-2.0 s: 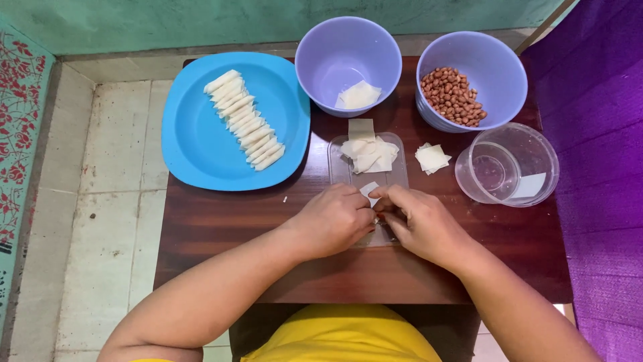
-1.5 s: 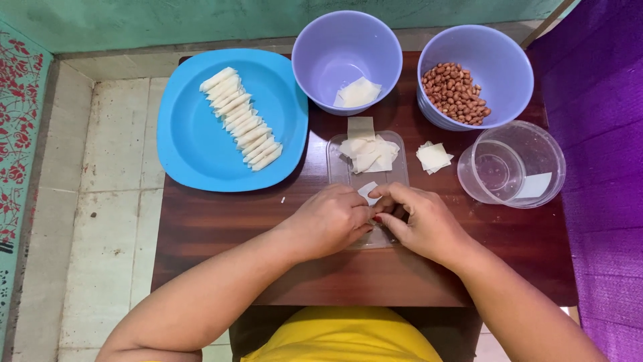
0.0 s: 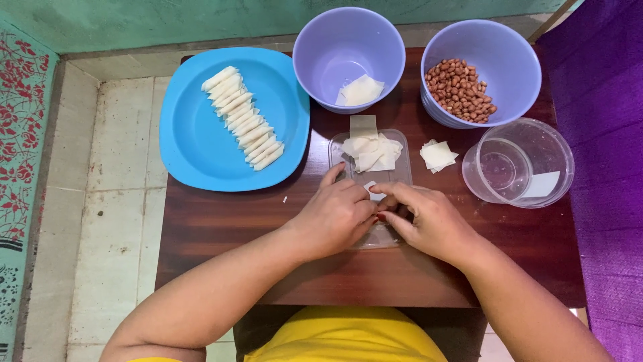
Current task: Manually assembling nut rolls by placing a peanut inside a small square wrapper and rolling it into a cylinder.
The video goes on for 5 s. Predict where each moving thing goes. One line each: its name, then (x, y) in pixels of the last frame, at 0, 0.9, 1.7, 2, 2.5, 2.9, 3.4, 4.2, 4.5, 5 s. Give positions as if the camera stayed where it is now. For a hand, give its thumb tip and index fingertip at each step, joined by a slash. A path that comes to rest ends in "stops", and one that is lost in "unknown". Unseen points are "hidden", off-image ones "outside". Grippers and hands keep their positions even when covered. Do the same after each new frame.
small white pastry wrapper (nut roll): (374, 194) (374, 199) (375, 202) (376, 199) (377, 202) (378, 203) (383, 206) (384, 204) stops
right hand: (386, 217)/(374, 192) (387, 215)/(373, 185) (390, 217)/(371, 188) (391, 218)/(374, 182) (392, 217)/(371, 181) (394, 214)/(372, 182) (396, 206)/(372, 170) (402, 212)/(381, 172) (396, 217)/(379, 171) (400, 212)/(378, 171)

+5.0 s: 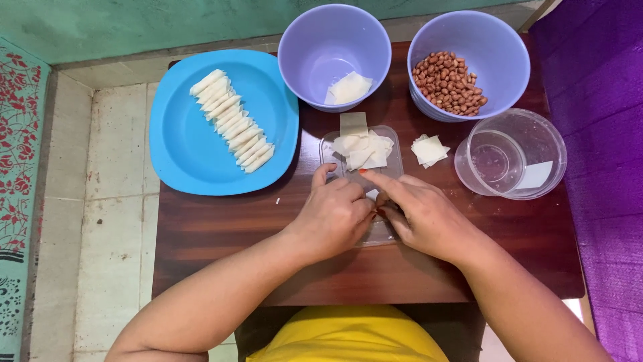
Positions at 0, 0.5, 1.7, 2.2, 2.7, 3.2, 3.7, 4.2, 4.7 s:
right hand: (391, 210)/(366, 169) (391, 207)/(367, 166) (516, 141)/(506, 130) (429, 207)/(395, 172) (424, 204)/(383, 179) (425, 192)/(397, 160) (389, 218)/(369, 174) (391, 207)/(366, 169) (401, 191)/(386, 158)

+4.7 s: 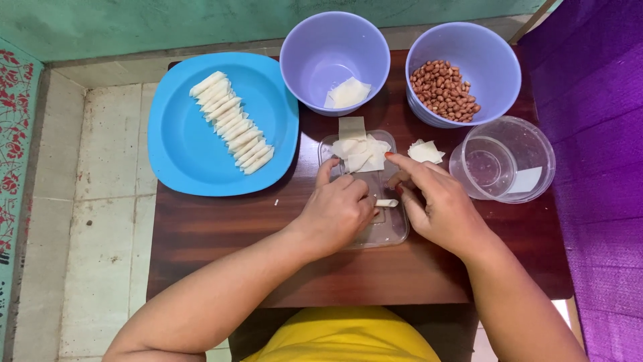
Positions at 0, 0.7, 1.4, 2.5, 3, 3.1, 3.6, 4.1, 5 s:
small white pastry wrapper (nut roll): (383, 203) (374, 181) (365, 186) (373, 184) (374, 189) (374, 189) (375, 190) (372, 190) (372, 182)
left hand: (376, 203)/(370, 200) (363, 190)/(369, 193) (360, 193)/(360, 198) (360, 196)/(365, 188) (361, 195)/(366, 189) (360, 194)/(365, 186) (357, 199)/(361, 193) (359, 197)/(362, 185) (360, 191)/(363, 183)
right hand: (401, 191)/(388, 158) (379, 197)/(381, 145) (369, 199)/(359, 175) (368, 196)/(367, 187) (367, 196)/(365, 192) (367, 194)/(365, 191) (366, 202)/(360, 181) (366, 200)/(362, 171) (372, 188)/(368, 178)

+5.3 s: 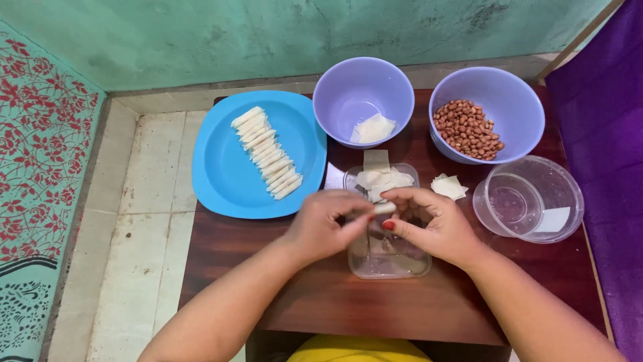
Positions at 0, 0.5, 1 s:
small white pastry wrapper (nut roll): (381, 209) (240, 144) hidden
left hand: (368, 216)/(376, 208) (255, 140)/(256, 138) (262, 145)/(260, 140)
right hand: (388, 228)/(385, 200) (394, 214)/(392, 195) (397, 217)/(393, 198)

